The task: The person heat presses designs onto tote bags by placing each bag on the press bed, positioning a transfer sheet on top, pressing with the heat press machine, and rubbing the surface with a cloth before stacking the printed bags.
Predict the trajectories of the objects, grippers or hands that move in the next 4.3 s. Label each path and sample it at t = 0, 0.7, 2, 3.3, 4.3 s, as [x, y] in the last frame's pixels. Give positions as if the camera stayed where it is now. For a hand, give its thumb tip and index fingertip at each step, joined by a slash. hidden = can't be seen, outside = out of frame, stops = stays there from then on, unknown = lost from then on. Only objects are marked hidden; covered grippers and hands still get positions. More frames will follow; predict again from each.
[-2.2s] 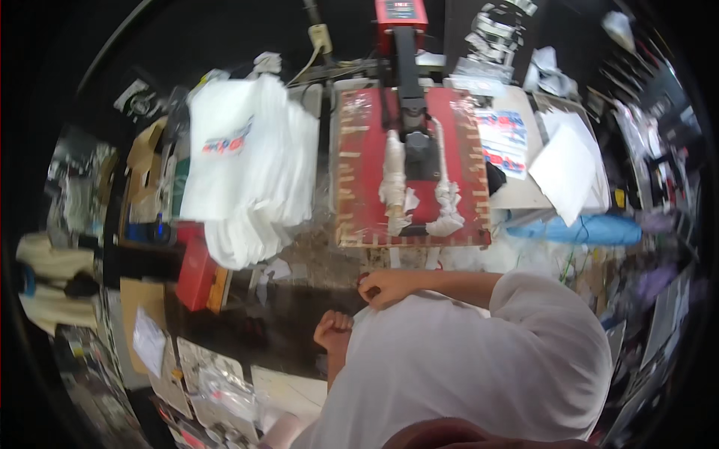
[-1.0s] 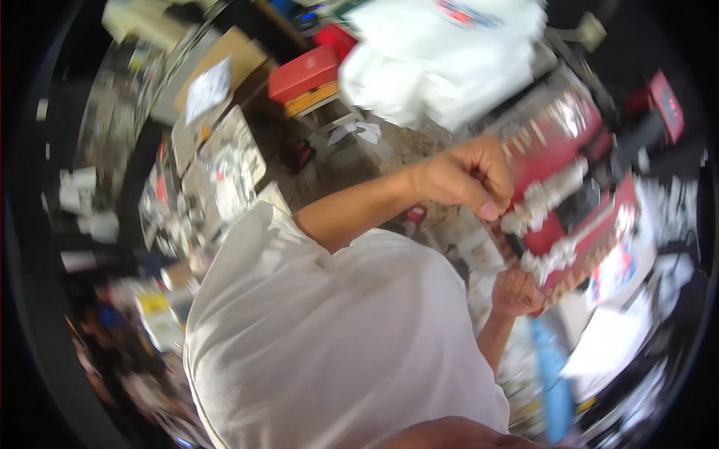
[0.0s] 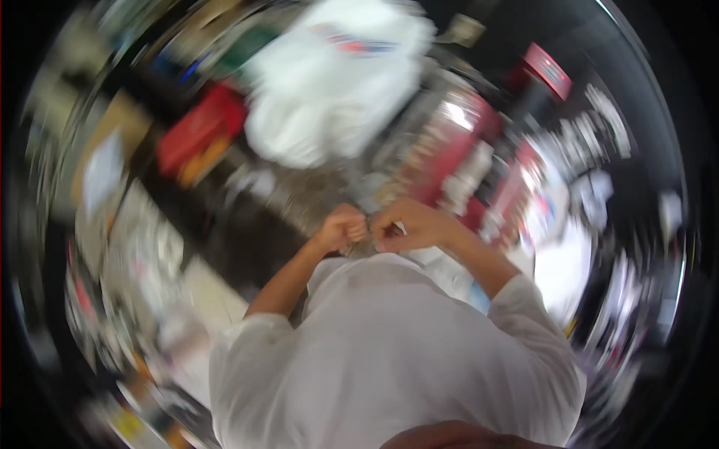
clear plastic bag: [152, 253] hidden [138, 270] [78, 265] [160, 266]
left hand: [359, 215]/[341, 227] [511, 217]/[497, 215] [124, 287]/[130, 286] [62, 292]/[67, 282] [385, 189]/[376, 189]
right hand: [382, 248]/[388, 242] [439, 296]/[441, 302] [455, 221]/[468, 211] [442, 217]/[459, 211] [447, 214]/[461, 209]

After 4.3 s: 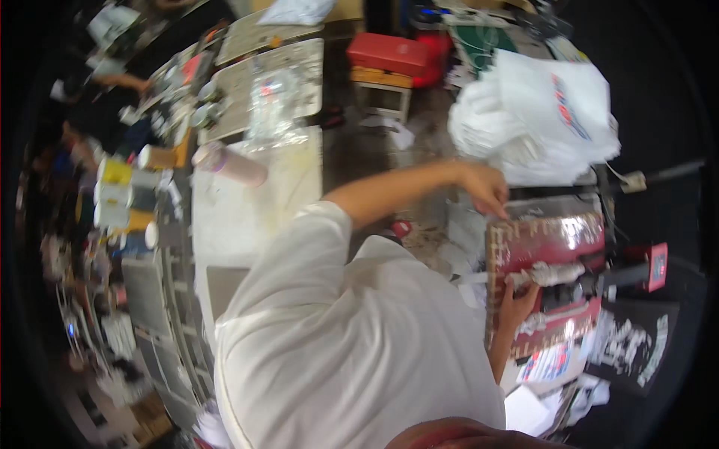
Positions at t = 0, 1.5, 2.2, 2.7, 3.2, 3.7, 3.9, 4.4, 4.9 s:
red heat press upper platen with handle: [545, 286] [559, 295] [549, 296] [553, 312] [610, 296] stops
left hand: [500, 215]/[491, 211] [570, 279]/[559, 258] [573, 270]/[562, 254] [590, 260]/[588, 248] [465, 233]/[448, 234] [368, 219]/[365, 217] [376, 218]/[373, 217] [439, 279]/[439, 269] [480, 282]/[496, 280]
right hand: [512, 280]/[522, 286] [501, 274]/[504, 286] [505, 268]/[505, 281] [531, 283]/[525, 295] [484, 365]/[477, 369] [426, 369]/[432, 363] [431, 372]/[428, 369] [510, 333]/[519, 347] [511, 327]/[527, 330]

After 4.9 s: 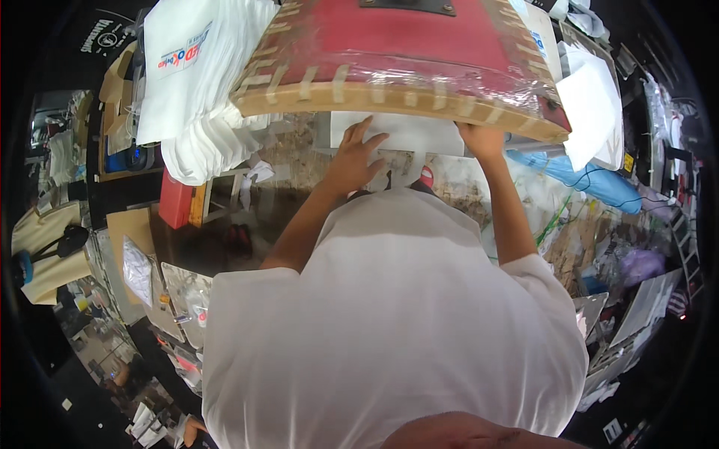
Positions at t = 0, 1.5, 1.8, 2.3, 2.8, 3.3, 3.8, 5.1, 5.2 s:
black cloth: hidden [371, 47] [369, 65] [376, 65] [421, 78] [454, 96] hidden hidden [369, 60]
left hand: [383, 158]/[385, 136] [376, 155]/[373, 138] [374, 156]/[372, 139] [376, 151]/[374, 135] [376, 155]/[375, 135] [369, 156]/[368, 136] [367, 154]/[365, 133] [362, 106]/[347, 83] [360, 103]/[349, 80]
right hand: [459, 114]/[468, 94] [359, 52]/[365, 43] [355, 80]/[354, 74] [359, 77]/[362, 70] [407, 78]/[408, 72] [450, 84]/[452, 81] [406, 63]/[406, 55] [357, 45]/[357, 35] [362, 60]/[362, 47]

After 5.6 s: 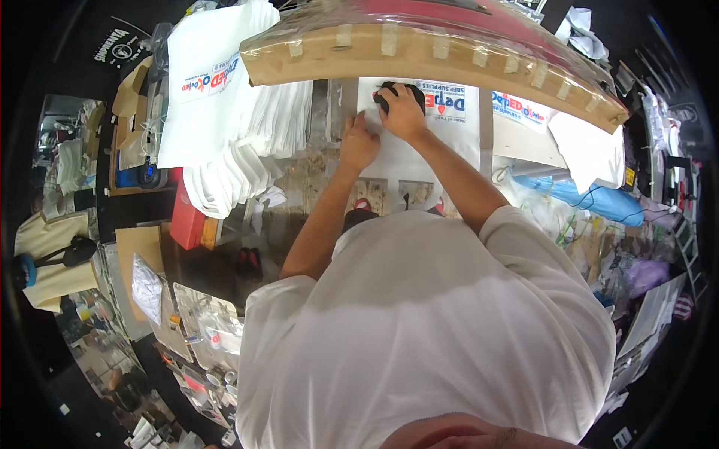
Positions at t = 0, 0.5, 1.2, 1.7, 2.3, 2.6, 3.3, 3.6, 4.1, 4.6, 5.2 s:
black cloth: [400, 98] [487, 109] [506, 188] [505, 234] [507, 129] [508, 133] [508, 133] [508, 133] [508, 133] [508, 133] [502, 126]
white tote bag: [418, 123] [418, 123] [418, 123] [418, 123] [416, 116] [390, 126] [302, 90] [220, 46] [219, 76] [196, 46] [196, 46]
left hand: [371, 135]/[365, 113] [373, 174]/[362, 155] [469, 133]/[452, 106] [483, 185]/[481, 173] [361, 162]/[352, 164] [330, 184]/[328, 184] [230, 78]/[225, 73] [121, 71]/[115, 61] [197, 160]/[191, 162] [256, 209]/[257, 198] [432, 191]/[432, 155]
right hand: [381, 111]/[380, 94] [483, 108]/[490, 100] [504, 175]/[503, 173] [505, 225]/[508, 217] [493, 138]/[496, 133] [454, 157]/[463, 140] [338, 146]/[339, 130] [276, 80]/[286, 49] [255, 71]/[263, 55] [382, 114]/[384, 112] [512, 137]/[513, 137]

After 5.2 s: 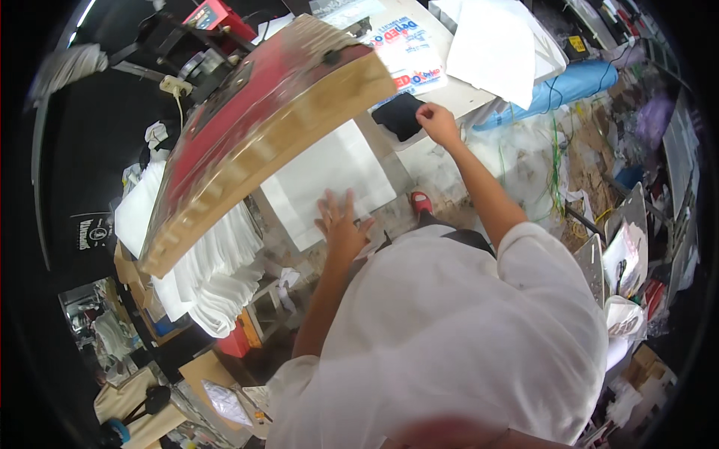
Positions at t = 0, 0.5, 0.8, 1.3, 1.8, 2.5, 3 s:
logo transfer sheet: [402, 45] [395, 45] [395, 44] [394, 46] [304, 158] [298, 163] [302, 164]
left hand: [373, 220]/[352, 191] [370, 224]/[348, 197] [367, 230]/[351, 202] [371, 225]/[352, 198] [378, 218]/[352, 190] [348, 203]/[331, 184] [343, 187]/[314, 169]
right hand: [419, 116]/[421, 114] [388, 91]/[381, 77] [388, 92]/[377, 74] [381, 78]/[371, 68] [314, 132]/[308, 121] [350, 143]/[349, 138] [350, 163]/[352, 135]

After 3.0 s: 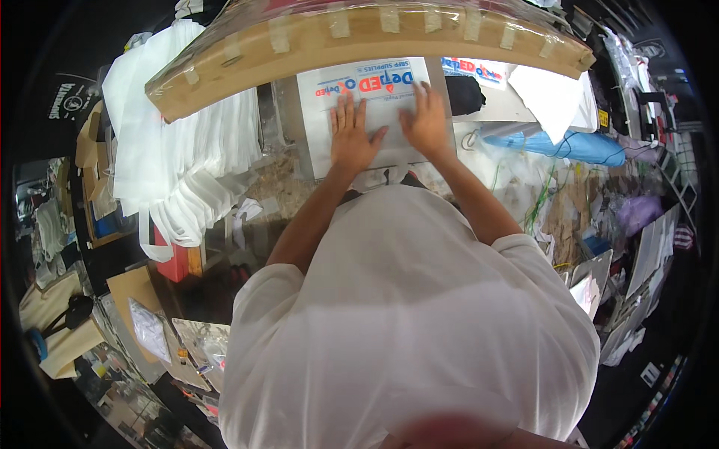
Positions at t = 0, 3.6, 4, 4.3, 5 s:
red heat press upper platen with handle: [365, 28] [396, 49] [302, 149] [346, 92] [346, 79]
left hand: [385, 128]/[363, 98] [389, 140]/[379, 113] [413, 302]/[433, 278] [421, 127]/[406, 96] [399, 120]/[361, 82]

